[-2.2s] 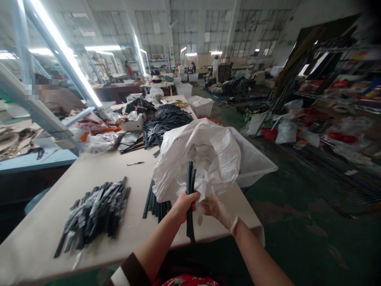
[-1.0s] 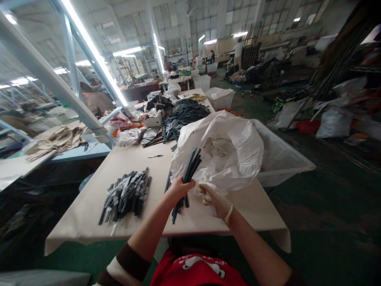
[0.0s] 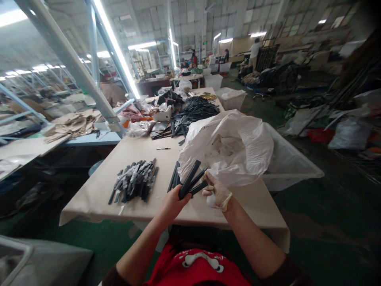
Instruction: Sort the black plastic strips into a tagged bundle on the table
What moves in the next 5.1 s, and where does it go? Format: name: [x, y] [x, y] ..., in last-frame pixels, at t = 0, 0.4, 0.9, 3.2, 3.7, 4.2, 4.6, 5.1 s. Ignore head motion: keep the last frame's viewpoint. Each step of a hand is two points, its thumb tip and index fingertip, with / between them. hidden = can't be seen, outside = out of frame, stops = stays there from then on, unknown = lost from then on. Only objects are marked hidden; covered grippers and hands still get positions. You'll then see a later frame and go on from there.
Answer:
bunch of black plastic strips: [186, 188] [179, 191] [161, 190] [118, 172] [116, 173] [145, 200] [145, 206] [139, 202]
handful of white tags: [211, 199] [200, 196] hidden hidden [152, 188] [169, 181] [167, 181] [157, 194]
left hand: [188, 196]/[185, 196] [185, 197]/[183, 196] [166, 197]/[165, 202] [119, 174]/[121, 176] [121, 174]/[123, 176] [148, 191]/[149, 194] [151, 201]/[151, 203] [146, 201]/[148, 202]
right hand: [207, 172]/[206, 174] [191, 184]/[193, 197] [175, 180]/[171, 186] unknown

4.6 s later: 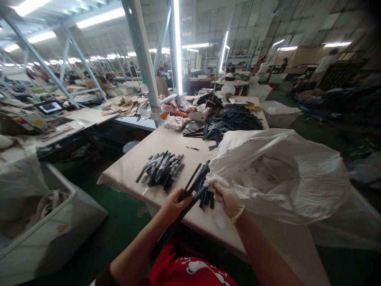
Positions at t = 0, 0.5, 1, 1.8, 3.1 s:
bunch of black plastic strips: [186, 200] [179, 194] [181, 187] [189, 175] [219, 197]
handful of white tags: [211, 184] [198, 193] [200, 190] [197, 176] hidden
left hand: [193, 198]/[191, 200] [187, 197]/[185, 197] [185, 189]/[183, 195] [194, 176]/[193, 180] [234, 200]/[228, 203]
right hand: [212, 180]/[210, 185] [192, 190]/[196, 200] [194, 174]/[189, 179] [201, 162]/[196, 160] unknown

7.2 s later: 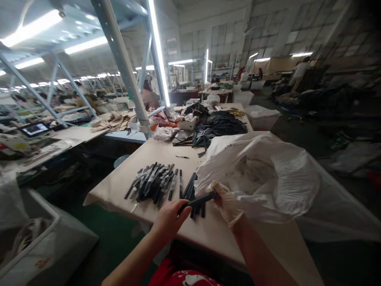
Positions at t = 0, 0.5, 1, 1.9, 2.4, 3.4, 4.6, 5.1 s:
bunch of black plastic strips: [196, 202] [199, 196] [198, 196] [178, 183] stops
bunch of black plastic strips: [192, 189] [192, 189] [192, 189] [192, 189] [189, 182] [198, 191] [212, 176] [226, 177]
handful of white tags: hidden hidden hidden [225, 194] [228, 182] hidden [218, 177] [235, 191]
left hand: [188, 209]/[189, 206] [189, 204]/[191, 199] [188, 195]/[185, 204] [185, 178]/[183, 174] [193, 179]/[191, 178] [202, 186]/[205, 181] [224, 172]/[221, 174] unknown
right hand: [213, 181]/[214, 189] [199, 194]/[197, 198] [202, 180]/[192, 179] [228, 181]/[234, 187] [238, 174]/[236, 178] unknown

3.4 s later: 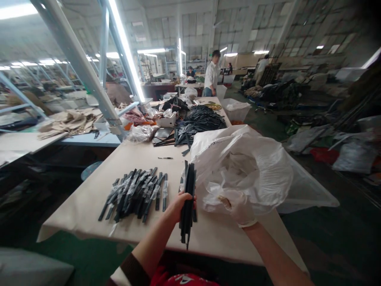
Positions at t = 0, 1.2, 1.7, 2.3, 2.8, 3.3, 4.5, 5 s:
bunch of black plastic strips: [188, 203] [201, 184] [217, 184] [239, 185] [233, 187] [213, 186] [205, 190] [193, 211]
handful of white tags: hidden [209, 185] [231, 202] [247, 230] [263, 246] [225, 217] [218, 204] [216, 203]
left hand: [192, 197]/[194, 190] [216, 181]/[212, 181] unknown

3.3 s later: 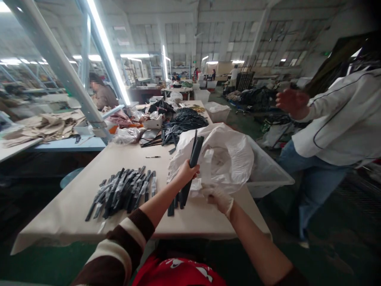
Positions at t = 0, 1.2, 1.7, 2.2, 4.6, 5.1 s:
bunch of black plastic strips: [191, 171] [186, 177] [176, 195] [174, 192] [174, 203] [174, 203]
handful of white tags: [198, 189] [195, 183] [193, 183] [191, 182] [197, 191] hidden
left hand: [198, 168]/[195, 166] [193, 176]/[188, 173] [182, 193]/[179, 195] [177, 191]/[176, 192] [192, 189]/[190, 194] unknown
right hand: [201, 187]/[204, 192] [197, 171]/[197, 177] unknown

